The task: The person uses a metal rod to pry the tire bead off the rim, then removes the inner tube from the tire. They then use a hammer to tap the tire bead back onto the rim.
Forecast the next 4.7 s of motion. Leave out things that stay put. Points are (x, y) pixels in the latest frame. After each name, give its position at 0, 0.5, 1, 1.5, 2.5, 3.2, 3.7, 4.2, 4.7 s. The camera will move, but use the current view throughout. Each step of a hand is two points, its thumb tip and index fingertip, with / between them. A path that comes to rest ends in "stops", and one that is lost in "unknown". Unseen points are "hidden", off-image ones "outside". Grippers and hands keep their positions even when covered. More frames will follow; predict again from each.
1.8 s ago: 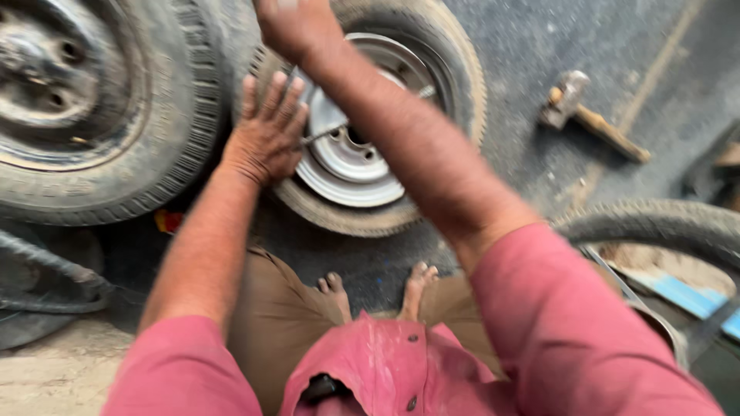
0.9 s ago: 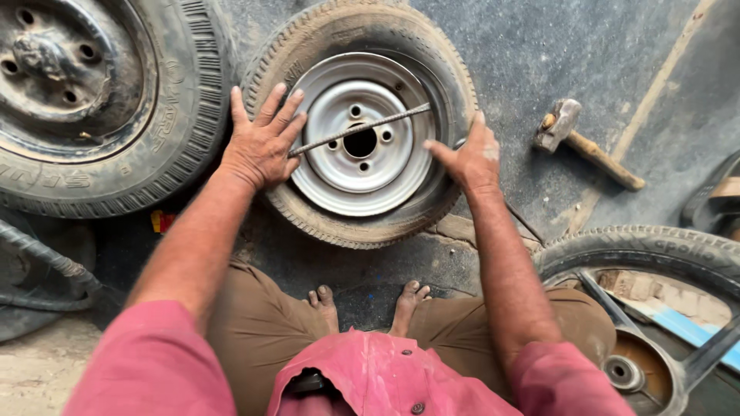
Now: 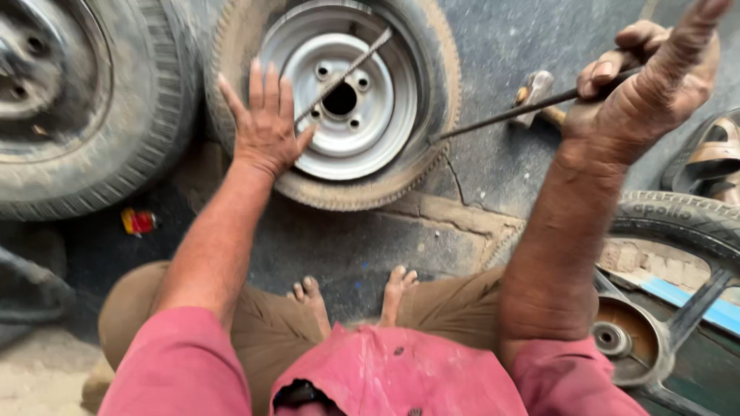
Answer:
small tire on silver rim: (335, 87) (342, 85) (346, 80) (344, 84) (344, 78) (347, 80) (340, 88) (346, 97) (348, 94)
ribbed steel rod: (330, 89) (341, 80) (347, 74) (350, 78) (350, 78) (344, 84) (324, 101) (352, 85) (339, 97)
smooth flat-tipped tire lever: (538, 106) (521, 172) (516, 167) (504, 179) (474, 204) (465, 189) (458, 163) (449, 128) (435, 73)
left hand: (316, 126)/(287, 78) (320, 124)/(298, 76) (324, 124)/(308, 74) (325, 127)/(310, 83) (322, 126)/(311, 82) (320, 125)/(310, 82) (319, 129)/(310, 85) (315, 140)/(310, 98) (322, 130)/(310, 78)
right hand: (714, 20)/(674, 21) (589, 188)/(590, 197) (574, 193)/(573, 193) (556, 203)/(560, 204) (512, 239)/(517, 239) (490, 237)/(499, 218) (339, 44)/(346, 34) (246, 22)/(239, 7) (494, 11)/(475, 11)

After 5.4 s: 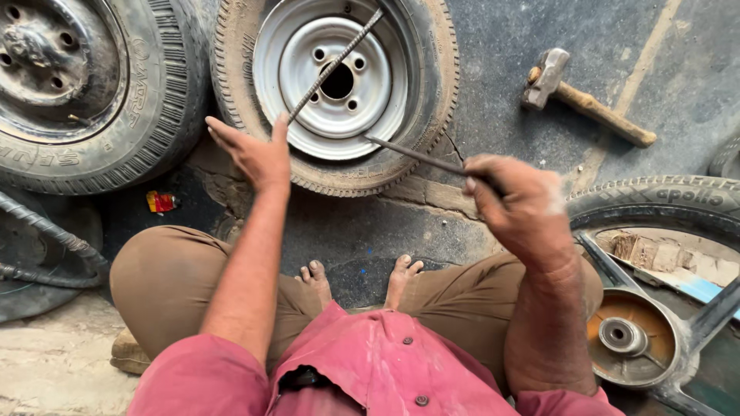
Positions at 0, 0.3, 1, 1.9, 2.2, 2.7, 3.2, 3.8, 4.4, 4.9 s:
small tire on silver rim: (335, 75) (350, 75) (364, 33) (375, 11) (377, 7) outside (344, 4) (359, 18) (376, 2) outside
ribbed steel rod: (324, 79) (340, 79) (354, 77) (365, 77) stops
smooth flat-tipped tire lever: (442, 164) (455, 183) (467, 174) (449, 154) (440, 126) (411, 54) (380, 38) (456, 190) (457, 176) (421, 188)
left hand: (285, 114)/(204, 121) (304, 112)/(236, 121) (361, 84)/(338, 36) (365, 86)/(347, 39) (348, 53)/(315, 8) (348, 46)/outside (348, 48)/outside (350, 47)/(315, 2) (348, 44)/outside (350, 47)/outside
right hand: (467, 182)/(468, 167) (493, 209)/(497, 190) (503, 225)/(502, 199) (462, 198)/(468, 172) (419, 175)/(425, 147) outside outside (490, 233)/(495, 214) (492, 218)/(492, 197) (435, 243)/(438, 216)

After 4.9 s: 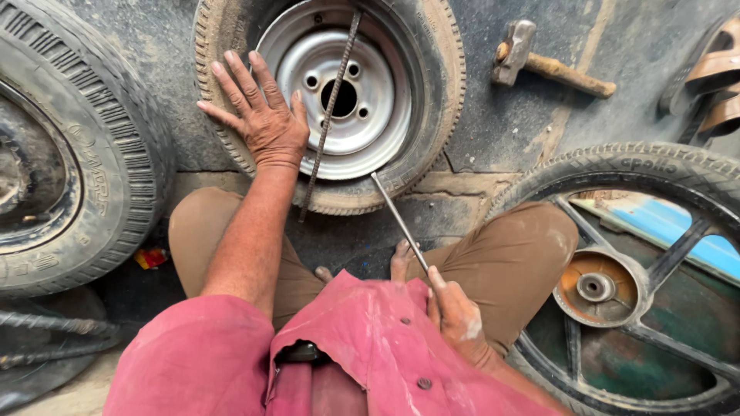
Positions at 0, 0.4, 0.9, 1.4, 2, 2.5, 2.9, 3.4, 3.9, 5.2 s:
small tire on silver rim: (332, 87) (328, 117) (344, 183) (296, 222) (296, 222) (296, 222) (296, 222) (299, 122) (312, 118) (290, 142)
ribbed steel rod: (328, 116) (328, 116) (328, 116) (316, 133) (197, 223) (98, 329) (121, 338) (152, 350) stops
smooth flat-tipped tire lever: (408, 238) (428, 216) (386, 155) (365, 127) (356, 127) (277, 166) (296, 232) (415, 108) (416, 80) (419, 245)
left hand: (300, 92)/(250, 59) (302, 95)/(250, 59) (304, 103)/(247, 77) (319, 147)/(267, 114) (177, 262)/(165, 254) (112, 329)/(86, 320) (165, 265)/(155, 266) (274, 209)/(281, 132) (330, 211)/(305, 154) (376, 215)/(342, 161)
right hand: (433, 295)/(431, 269) (459, 184)/(476, 162) unknown

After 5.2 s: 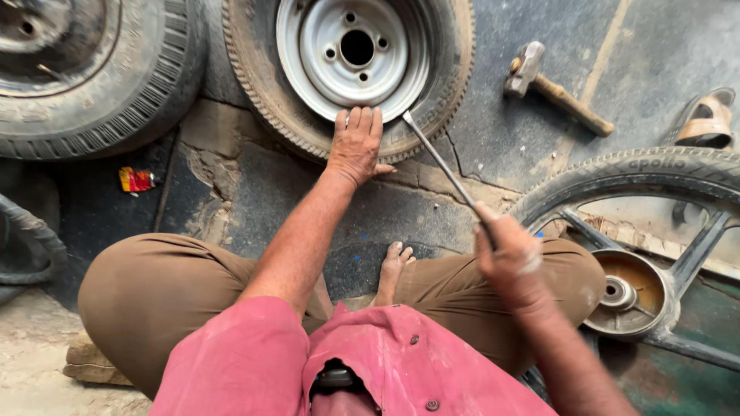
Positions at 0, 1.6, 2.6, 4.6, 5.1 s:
small tire on silver rim: (350, 44) (368, 49) (379, 63) (379, 70) (388, 83)
smooth flat-tipped tire lever: (450, 176) hidden (500, 134) hidden (474, 217)
left hand: (391, 175)/(375, 107) (407, 178)/(396, 123) (383, 193)/(388, 126) (378, 198)/(384, 137) (355, 188)/(367, 133)
right hand: (478, 227)/(480, 204) (148, 72)/(153, 61) (599, 92)/(587, 73) unknown

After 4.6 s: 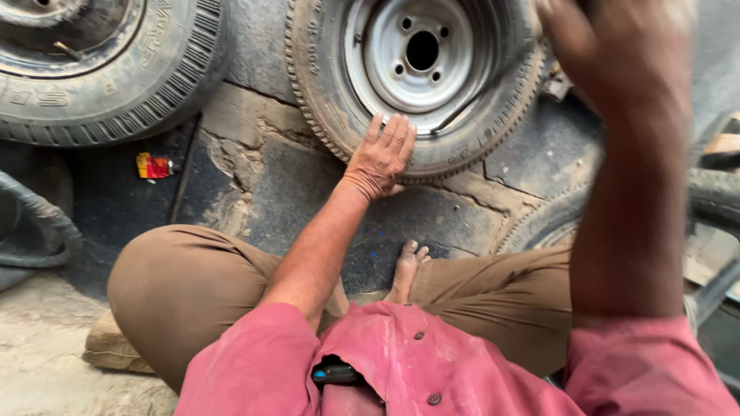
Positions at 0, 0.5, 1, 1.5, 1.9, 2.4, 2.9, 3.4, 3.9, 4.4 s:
small tire on silver rim: (416, 55) (421, 61) (421, 63) (415, 69) (408, 62) (404, 57) (400, 59) (410, 67) (395, 90) (389, 104)
smooth flat-tipped tire lever: hidden (505, 212) (552, 201) (536, 104) hidden hidden hidden hidden (522, 54) (501, 85)
left hand: (400, 188)/(412, 125) (378, 176)/(394, 121) (368, 148)/(386, 114) (288, 125)/(293, 133) (275, 115)/(297, 126) (264, 109)/(288, 118) (316, 82)/(280, 83) (357, 62)/outside (346, 140)/(282, 119) (331, 130)/(250, 113)

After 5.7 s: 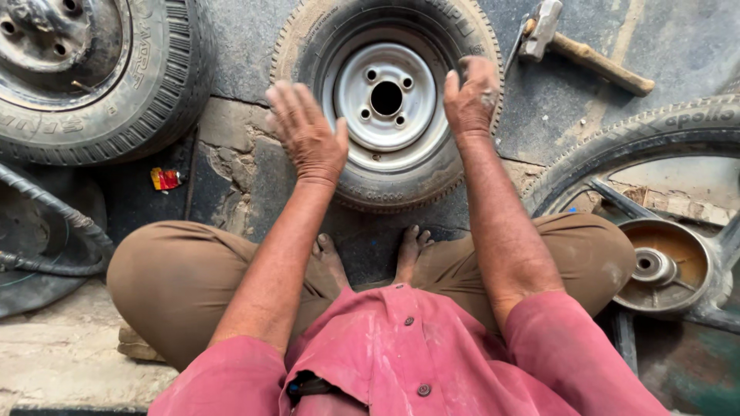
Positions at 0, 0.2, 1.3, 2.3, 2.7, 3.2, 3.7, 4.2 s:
small tire on silver rim: (387, 98) (384, 98) (387, 85) (386, 96) (390, 80) (384, 81) stops
left hand: (341, 120)/(300, 87) (399, 122)/(383, 78) (412, 115)/(396, 70) outside/(363, 12) (346, 4)/(363, 22) (302, 40)/(345, 41) (290, 50)/(341, 37) (289, 53)/(348, 44)
right hand: (454, 69)/(461, 63) (442, 22)/outside (420, 40)/outside (380, 89)/(388, 57) (355, 119)/(364, 76) (358, 114)/(365, 73) (360, 104)/(365, 65) (369, 82)/(360, 41)

